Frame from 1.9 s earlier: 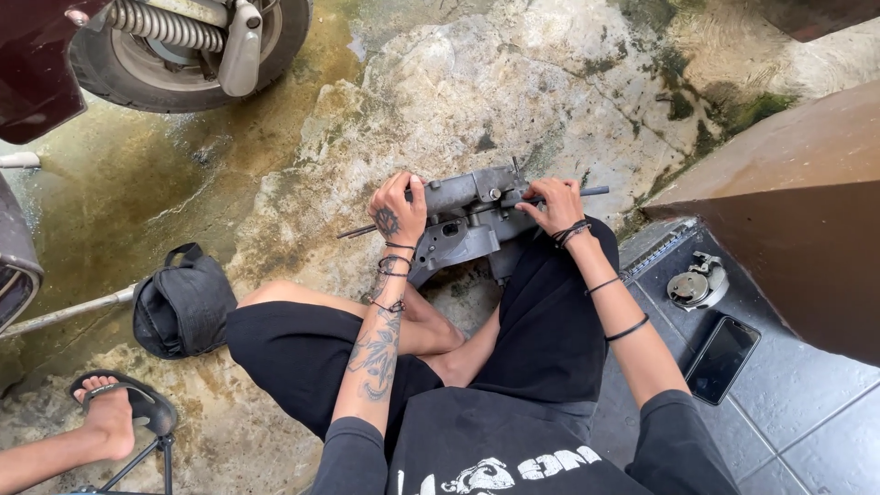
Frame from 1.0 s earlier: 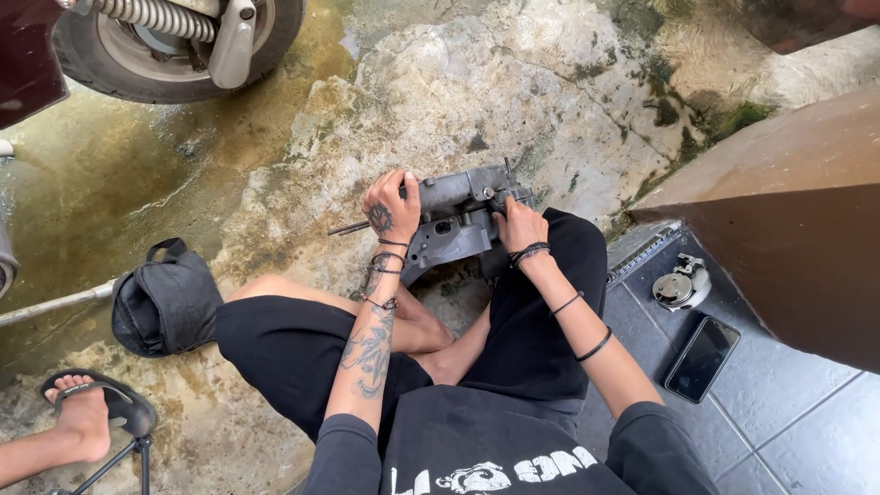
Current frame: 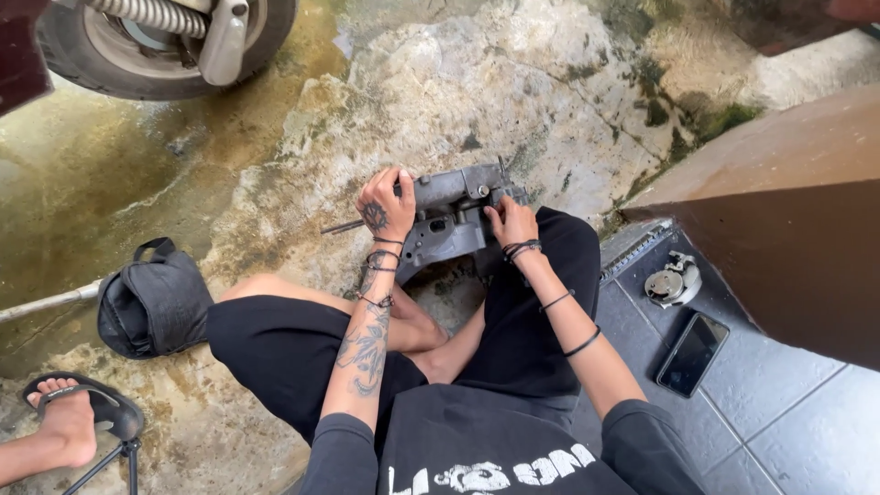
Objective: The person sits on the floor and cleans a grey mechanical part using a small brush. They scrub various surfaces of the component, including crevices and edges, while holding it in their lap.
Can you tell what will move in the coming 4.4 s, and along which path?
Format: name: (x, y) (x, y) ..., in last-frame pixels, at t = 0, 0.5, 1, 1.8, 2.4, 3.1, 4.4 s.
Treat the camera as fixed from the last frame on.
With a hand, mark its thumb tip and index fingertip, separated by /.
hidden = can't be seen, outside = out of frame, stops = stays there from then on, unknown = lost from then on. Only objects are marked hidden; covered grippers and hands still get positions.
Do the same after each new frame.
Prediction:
small dark brush: (488, 206) (540, 208) (561, 193) (508, 210) (508, 204) (505, 213) (511, 209)
right hand: (487, 208)/(499, 217) (503, 209)/(509, 204) (522, 210)/(529, 201) (501, 220)/(505, 204) (504, 221)/(503, 203) (504, 227)/(502, 214) (506, 214)/(507, 201)

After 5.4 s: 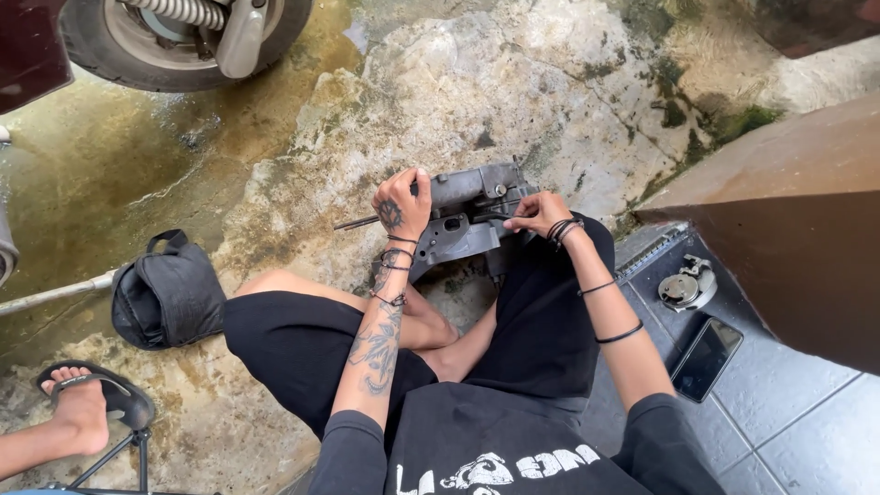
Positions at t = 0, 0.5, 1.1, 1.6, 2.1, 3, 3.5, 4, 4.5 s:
small dark brush: (523, 219) (543, 202) (558, 204) (541, 195) (524, 205) (535, 198) (537, 201) (519, 204) (514, 211)
right hand: (505, 225)/(513, 223) (542, 206)/(549, 205) (531, 202)/(541, 202) (542, 196)/(545, 206) (524, 216)/(524, 202) (544, 193)/(539, 194) (536, 207)/(538, 200) (519, 215)/(516, 204) (522, 221)/(514, 210)

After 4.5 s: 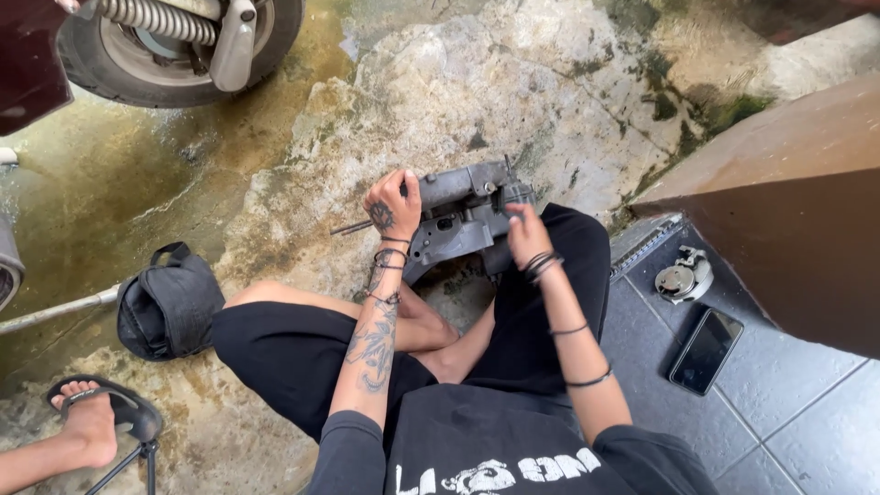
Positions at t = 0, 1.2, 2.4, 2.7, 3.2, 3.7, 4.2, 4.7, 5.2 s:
small dark brush: (509, 208) (493, 258) (518, 256) (472, 261) (476, 260) (486, 253) (489, 249) (486, 247) (520, 217)
right hand: (517, 217)/(509, 207) (499, 280)/(491, 257) (521, 270)/(515, 252) (480, 282)/(470, 263) (486, 281)/(476, 264) (496, 270)/(486, 253) (500, 269)/(489, 252) (502, 267)/(491, 252) (525, 217)/(520, 213)

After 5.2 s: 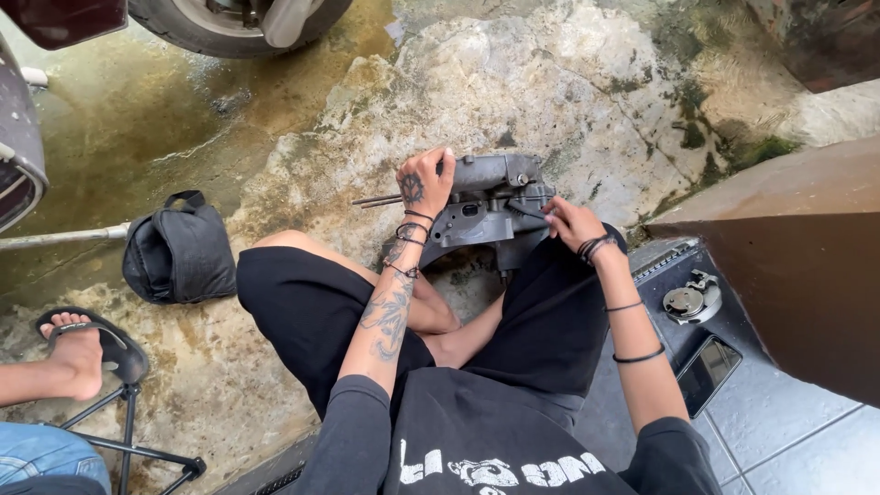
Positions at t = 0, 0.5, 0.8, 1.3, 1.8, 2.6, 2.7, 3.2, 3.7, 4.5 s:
small dark brush: (545, 216) (562, 204) (574, 207) (517, 200) (508, 209) (425, 227) (425, 227) (429, 227) (423, 229) (417, 219)
left hand: (447, 150)/(451, 159) (448, 150)/(450, 159) (447, 151)/(450, 161) (449, 151)/(449, 162) (448, 151)/(449, 158) (424, 237)/(433, 239) (418, 234)/(423, 234) (431, 229)/(428, 225) (423, 236)/(419, 231) (416, 223)/(417, 218)
right hand: (549, 217)/(545, 212) (542, 208)/(543, 204) (555, 206)/(557, 205) (524, 208)/(525, 207) (510, 218)/(513, 215) (467, 282)/(458, 259) (495, 269)/(489, 248) (515, 262)/(508, 254) (495, 246)/(500, 214) (501, 243)/(502, 218)

